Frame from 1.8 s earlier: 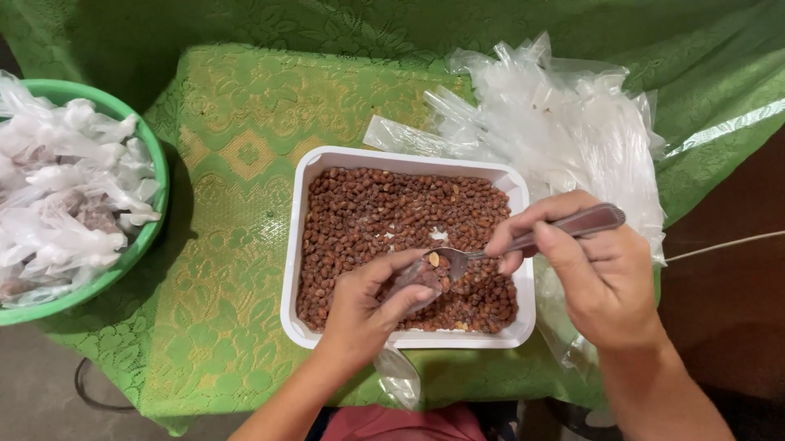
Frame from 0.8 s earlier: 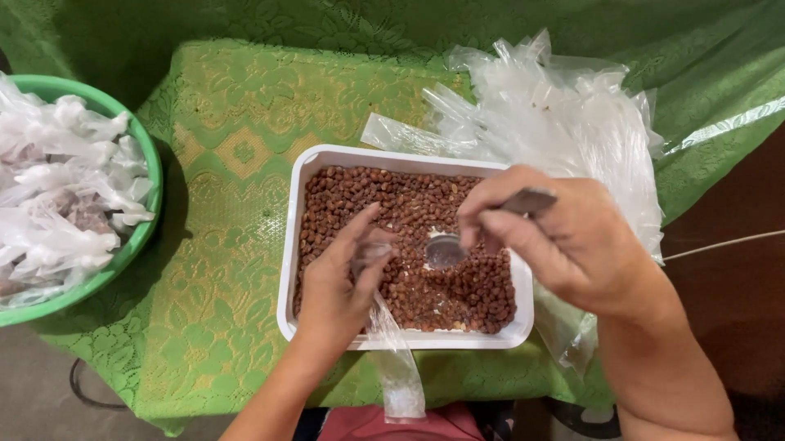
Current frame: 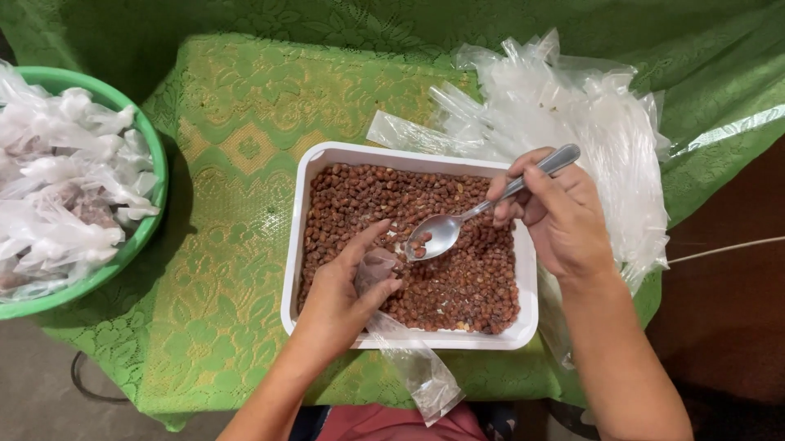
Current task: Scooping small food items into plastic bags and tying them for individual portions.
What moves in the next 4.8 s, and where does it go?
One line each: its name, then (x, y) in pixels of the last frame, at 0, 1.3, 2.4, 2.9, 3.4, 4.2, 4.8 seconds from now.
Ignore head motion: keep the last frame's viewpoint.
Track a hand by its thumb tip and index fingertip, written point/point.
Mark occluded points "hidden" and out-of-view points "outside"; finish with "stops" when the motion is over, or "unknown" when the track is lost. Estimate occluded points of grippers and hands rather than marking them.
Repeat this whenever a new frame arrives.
metal spoon: (481, 208) (478, 201) (459, 265) stops
clear plastic bag: (402, 343) (405, 341) (393, 314) (564, 176) (505, 238) (471, 288) (450, 260)
left hand: (394, 284)/(386, 222) (397, 293)/(373, 218) (394, 296)/(349, 222) (379, 281)/(353, 224) (381, 286)/(366, 243) (447, 334)/(420, 238) (443, 308)/(425, 322)
right hand: (530, 166)/(512, 171) (515, 160)/(500, 169) (421, 247)/(408, 256) (706, 134)/(697, 130) (597, 197)/(597, 200) (525, 270)/(516, 270) (422, 266)/(395, 258)

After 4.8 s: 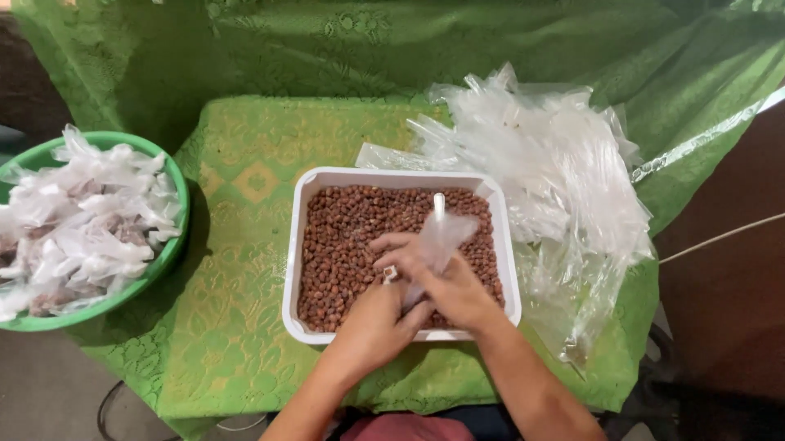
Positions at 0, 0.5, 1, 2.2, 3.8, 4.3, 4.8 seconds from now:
clear plastic bag: (429, 257) (416, 280) (410, 231) (405, 225) (166, 165) (31, 204) hidden
left hand: (430, 306)/(415, 321) (417, 234)/(417, 236) (423, 234)/(415, 228) (403, 223)/(406, 219) (189, 185)/(184, 170) (42, 199)/(21, 188) unknown
right hand: (399, 258)/(377, 256) (433, 312)/(434, 316) (411, 206)/(413, 197) (405, 242)/(404, 230) (471, 291)/(473, 256) (546, 343)/(543, 325) (528, 311)/(531, 292)

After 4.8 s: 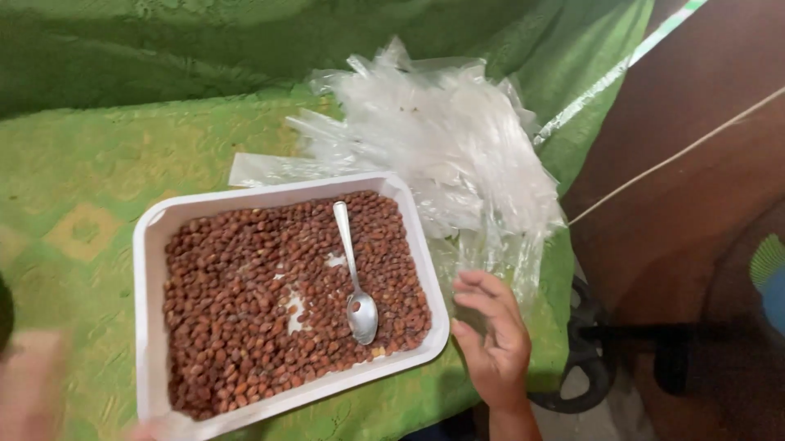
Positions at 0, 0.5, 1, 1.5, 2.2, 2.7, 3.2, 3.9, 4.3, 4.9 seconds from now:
metal spoon: (355, 276) (355, 276) (355, 276) (355, 276) (355, 276) (355, 276) (364, 256) (279, 226) (340, 158) (285, 228)
clear plastic bag: hidden hidden hidden (412, 120) (223, 228) (230, 327) (210, 331) (276, 347) (296, 351) (281, 358)
right hand: (456, 320)/(455, 297) (520, 258)/(531, 227) (407, 156)/(408, 135) (430, 111)/(432, 111) (267, 211)/(234, 216) (319, 280)/(310, 261) (347, 222)/(342, 188) (298, 180)/(290, 195) (368, 90)/(355, 99) (302, 162)/(289, 177)

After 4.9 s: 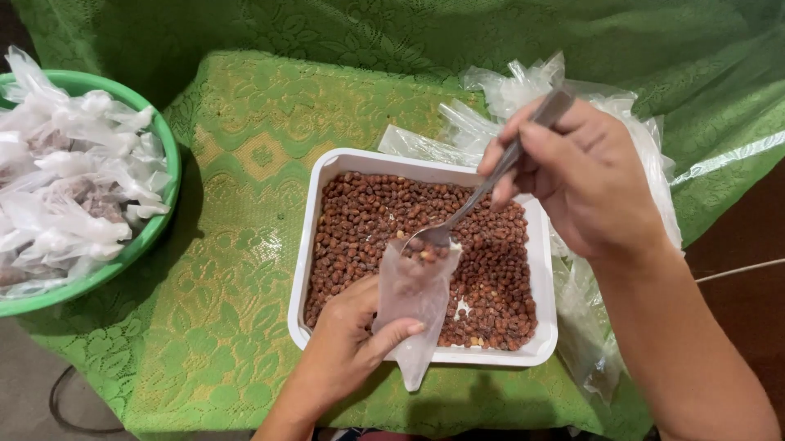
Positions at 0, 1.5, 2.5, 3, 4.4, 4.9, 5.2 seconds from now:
metal spoon: (481, 191) (475, 245) stops
clear plastic bag: (415, 306) (475, 203) (434, 254) (507, 206) (444, 238) (454, 254) (447, 266)
left hand: (423, 325)/(423, 306) (394, 309)/(393, 257) (460, 292)/(457, 273) (437, 284)/(448, 300) (449, 236)/(440, 221) (453, 269)/(452, 260) (445, 283)/(459, 286)
right hand: (523, 137)/(506, 147) (535, 175)/(537, 185) (465, 258)/(461, 269) (426, 293)/(403, 241) (446, 274)/(474, 255) (472, 263)/(474, 257) (456, 270)/(460, 260)

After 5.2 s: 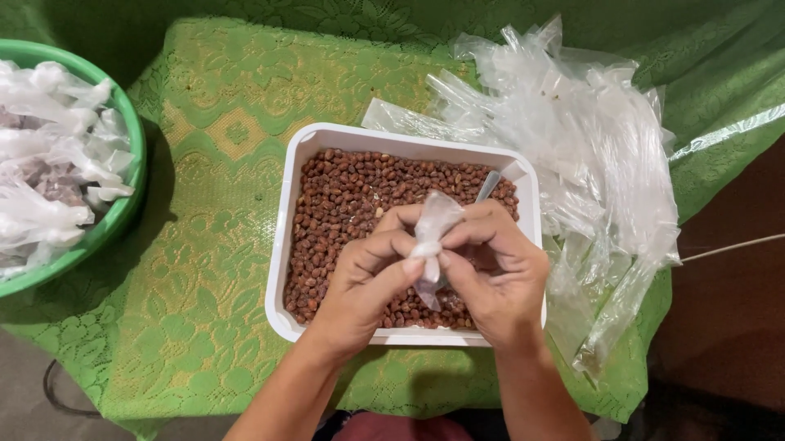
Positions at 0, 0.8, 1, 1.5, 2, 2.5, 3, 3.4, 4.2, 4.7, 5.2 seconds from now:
metal spoon: (481, 198) (481, 198) (481, 198) (481, 198) (481, 198) (481, 198) (481, 198) (481, 198) (444, 209) (430, 212) (521, 190)
clear plastic bag: (429, 247) (433, 280) (431, 274) (92, 110) (138, 122) stops
clear plastic bag: hidden hidden hidden hidden hidden (645, 199) (638, 182) (421, 261) (392, 283) (376, 258) (393, 272)
left hand: (425, 265)/(439, 269) (419, 281)/(414, 260) (392, 266)/(398, 242) (102, 118)/(88, 104) unknown
right hand: (438, 252)/(441, 242) (468, 285)/(454, 273) (483, 283)/(475, 265) (598, 286)/(618, 246) (648, 236)/(673, 206) (660, 262)/(672, 241) (648, 216)/(659, 213) (439, 381)/(437, 395) (465, 223)/(466, 220) (446, 203)/(449, 220) (545, 199)/(533, 192)

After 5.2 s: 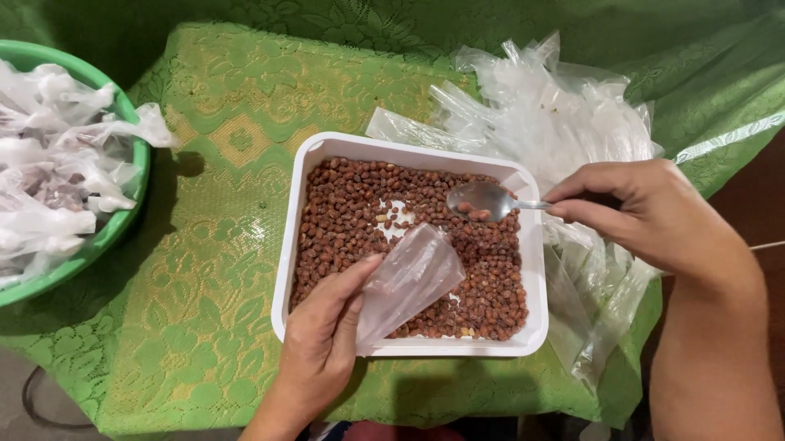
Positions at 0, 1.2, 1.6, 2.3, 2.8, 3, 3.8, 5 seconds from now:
metal spoon: (530, 205) (491, 241) (518, 194) (500, 234) (518, 237) (488, 261) (525, 214) (475, 247)
clear plastic bag: (405, 284) (383, 287) (375, 285) (388, 280) (375, 291) (377, 290) (374, 293) (504, 170)
left hand: (359, 299)/(370, 260) (380, 304)/(385, 266) (375, 300)/(386, 277) (389, 300)/(390, 261) (377, 307)/(381, 292) (378, 303)/(383, 283) (373, 306)/(381, 272) (376, 306)/(363, 255)
right hand: (554, 214)/(541, 207) (546, 254)/(528, 236) (547, 196)/(553, 219) (536, 245)/(520, 237) (539, 242)/(544, 255) (502, 258)/(503, 266) (537, 234)/(539, 221) (551, 122)/(562, 125)

